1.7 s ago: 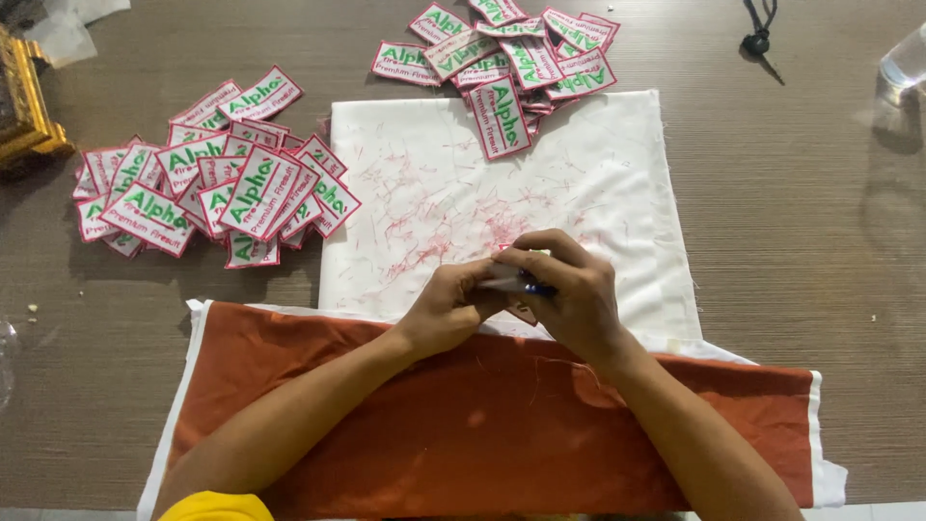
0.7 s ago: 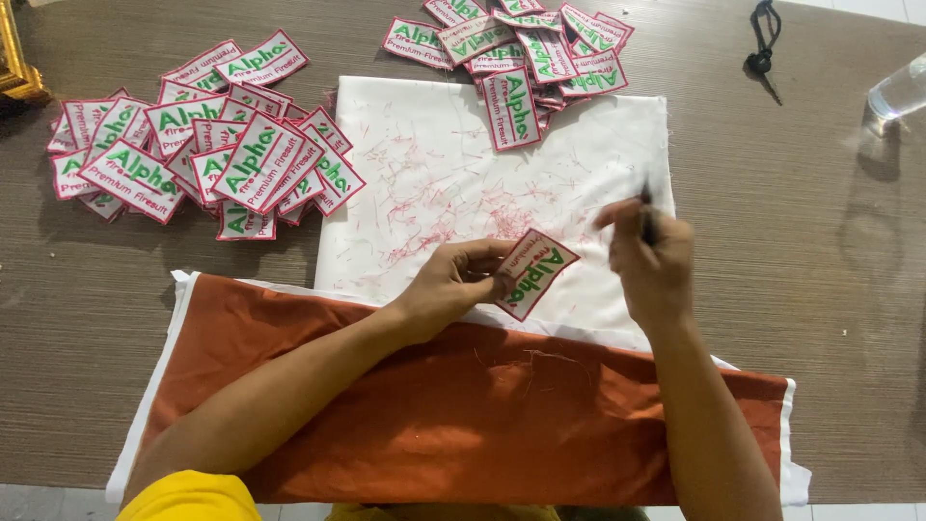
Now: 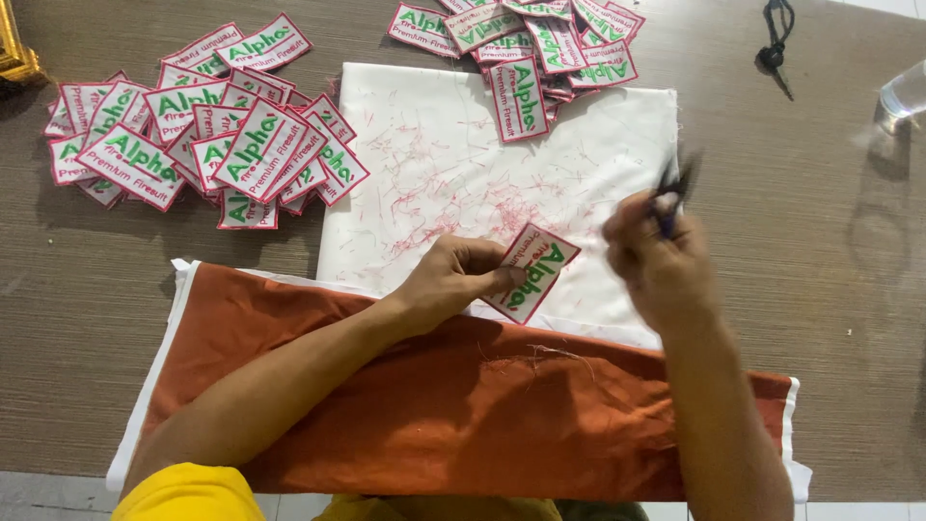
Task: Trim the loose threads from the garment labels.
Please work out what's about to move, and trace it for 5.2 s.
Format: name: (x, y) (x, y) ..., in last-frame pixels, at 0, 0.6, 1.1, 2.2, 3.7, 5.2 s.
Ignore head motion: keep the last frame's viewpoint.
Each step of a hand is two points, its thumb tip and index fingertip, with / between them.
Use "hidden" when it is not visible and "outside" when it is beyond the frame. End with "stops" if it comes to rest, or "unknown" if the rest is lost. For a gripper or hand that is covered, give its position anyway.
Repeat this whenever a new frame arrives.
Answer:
white embroidered Alpha label with red border: (530, 272) (527, 274) (510, 277) (521, 239) (520, 240) (531, 271)
dark blue thread snips: (673, 195) (658, 189) (578, 234) (600, 230) (582, 239) (606, 252)
left hand: (529, 275)/(535, 269) (527, 279)/(531, 268) (517, 238)/(517, 222) (514, 241)/(515, 222) (508, 244)/(510, 216) (514, 272)/(525, 236)
right hand: (641, 201)/(623, 225) (610, 186)/(605, 186) (545, 234)/(545, 237) (574, 211)/(563, 216) (576, 242)/(583, 232) (576, 219)/(578, 223)

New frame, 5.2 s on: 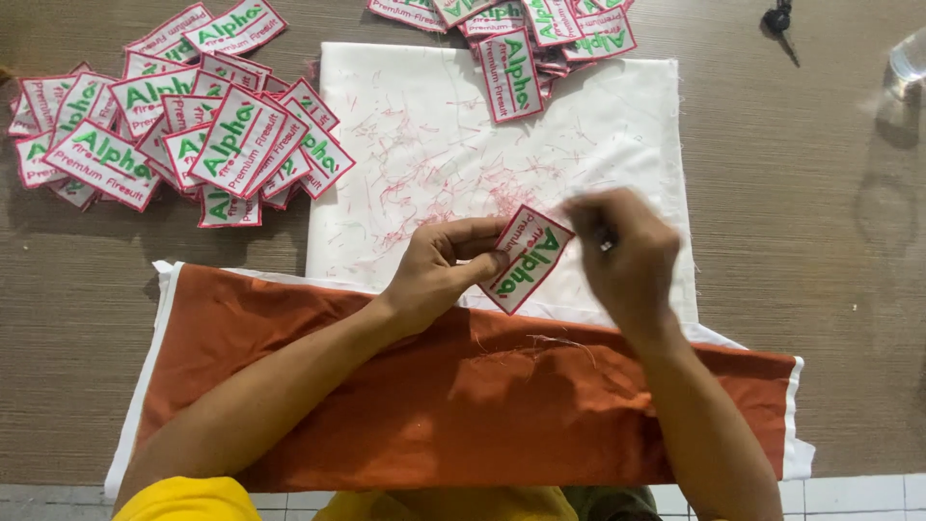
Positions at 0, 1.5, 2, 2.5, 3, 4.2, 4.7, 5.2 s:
white embroidered Alpha label with red border: (524, 259) (506, 254) (509, 259) (504, 252) (500, 267) (498, 260) (504, 261) (511, 266)
dark blue thread snips: (600, 236) (553, 250) (664, 196) (569, 234) (569, 240) (561, 252) stops
left hand: (506, 260)/(516, 222) (509, 242)/(514, 232) (507, 249)/(512, 231) (501, 256)/(507, 217) (500, 257)/(501, 198) (497, 245)/(497, 200) (489, 249)/(500, 203) (500, 251)/(512, 231)
right hand: (569, 203)/(571, 207) (519, 248)/(552, 236) (642, 177)/(616, 191) (546, 230)/(580, 226) (540, 230)/(566, 234) (531, 249)/(564, 243) (527, 251)/(562, 242) (527, 253)/(555, 241)

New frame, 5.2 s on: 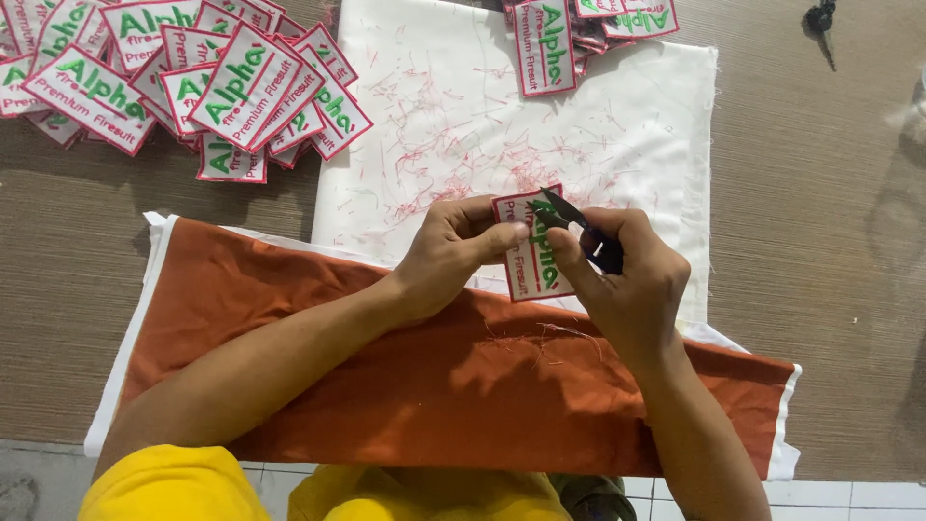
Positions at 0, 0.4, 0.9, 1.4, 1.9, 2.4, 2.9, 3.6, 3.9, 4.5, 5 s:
white embroidered Alpha label with red border: (535, 245) (535, 239) (528, 244) (534, 254) (538, 253) (534, 251) (535, 237) (530, 221) (525, 228) (526, 218) (529, 211)
dark blue thread snips: (584, 232) (603, 235) (587, 243) (620, 224) (607, 245) (648, 246) (582, 260) (605, 245) (592, 245) (575, 245) (584, 237)
left hand: (526, 228)/(540, 208) (527, 223)/(538, 206) (516, 216)/(527, 214) (522, 227)/(534, 221) (529, 228)/(538, 219) (527, 224)/(536, 217) (526, 211)/(535, 212) (529, 216)/(529, 198) (532, 231)/(533, 207) (529, 227)/(518, 185) (525, 216)/(502, 179)
right hand: (556, 233)/(585, 223) (572, 226)/(599, 219) (557, 242)/(591, 228) (605, 215)/(617, 213) (562, 225)/(576, 200) (613, 230)/(591, 240) (560, 237)/(551, 232) (571, 240)/(596, 229) (563, 240)/(587, 230) (550, 239)/(581, 237) (558, 233)/(586, 235)

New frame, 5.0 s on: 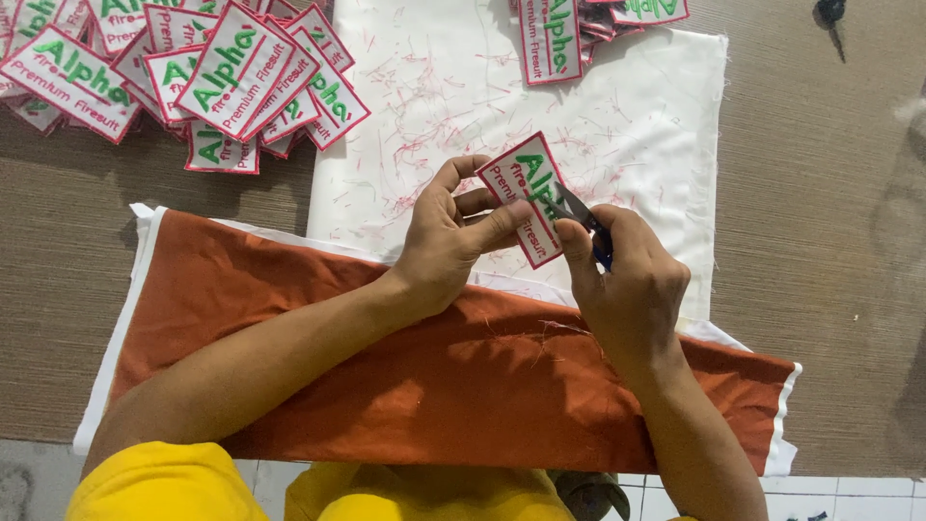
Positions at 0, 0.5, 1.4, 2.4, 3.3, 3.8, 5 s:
white embroidered Alpha label with red border: (532, 200) (535, 199) (537, 204) (544, 220) (539, 216) (539, 214) (555, 207)
dark blue thread snips: (589, 227) (627, 234) (574, 229) (580, 244) (577, 244) (584, 241) (628, 214)
left hand: (529, 205)/(505, 166) (534, 216)/(521, 189) (526, 205)/(534, 196) (528, 220)/(539, 219) (527, 212)/(540, 215) (526, 212)/(539, 211) (449, 132)/(503, 142)
right hand: (562, 222)/(590, 225) (571, 217)/(584, 209) (545, 223)/(584, 214) (548, 240)/(592, 229) (543, 242)/(577, 231) (543, 238)/(578, 229) (605, 206)/(586, 207)

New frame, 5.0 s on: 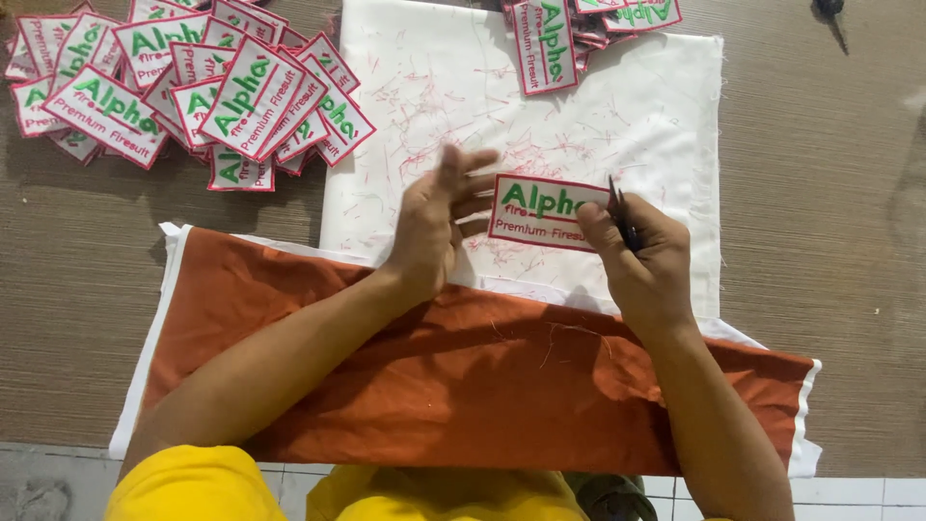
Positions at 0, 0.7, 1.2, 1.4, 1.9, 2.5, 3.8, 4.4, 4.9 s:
white embroidered Alpha label with red border: (551, 213) (551, 255) (533, 245) (534, 248) (534, 248) (534, 254) (529, 252) (508, 237) (506, 244)
dark blue thread snips: (622, 217) (661, 207) (600, 236) (606, 238) (608, 244) (608, 252) (602, 227) (595, 226) (586, 231)
left hand: (442, 147)/(498, 154) (534, 237)/(541, 224) (524, 226)/(530, 187) (523, 230)/(528, 185) (521, 229)/(525, 183) (533, 233)/(534, 186) (527, 217)/(534, 204) (523, 234)/(528, 209) (524, 244)/(528, 212)
right hand: (599, 210)/(582, 212) (633, 180)/(613, 184) (567, 236)/(598, 219) (573, 236)/(608, 219) (574, 246)/(605, 230) (574, 247)/(603, 240) (580, 228)/(572, 237) (571, 228)/(607, 212) (561, 233)/(596, 222)

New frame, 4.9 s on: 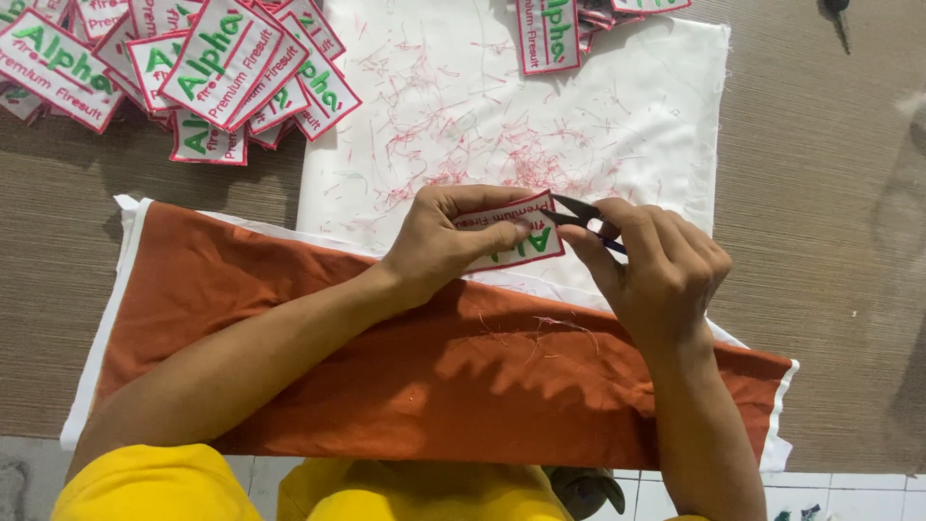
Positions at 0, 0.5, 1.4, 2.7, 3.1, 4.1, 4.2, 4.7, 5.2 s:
white embroidered Alpha label with red border: (506, 233) (503, 240) (536, 215) (550, 228) (552, 251) (569, 234) (569, 229) (539, 246) (540, 248)
dark blue thread snips: (592, 223) (588, 242) (630, 231) (584, 220) (591, 216) (629, 209) (630, 204) (596, 235) (609, 238)
left hand: (525, 234)/(530, 199) (528, 234)/(535, 185) (466, 142)/(510, 142) (525, 196)/(525, 176) (531, 213)/(541, 201) (518, 186)/(521, 195) (535, 218)/(521, 176) (524, 212)/(520, 151) (526, 216)/(521, 157)
right hand: (565, 224)/(602, 213) (556, 251)/(592, 233) (593, 222)/(584, 249) (561, 221)/(601, 208) (562, 212)/(597, 201) (608, 209)/(590, 217) (614, 204)/(593, 213) (565, 229)/(609, 230) (581, 221)/(613, 230)

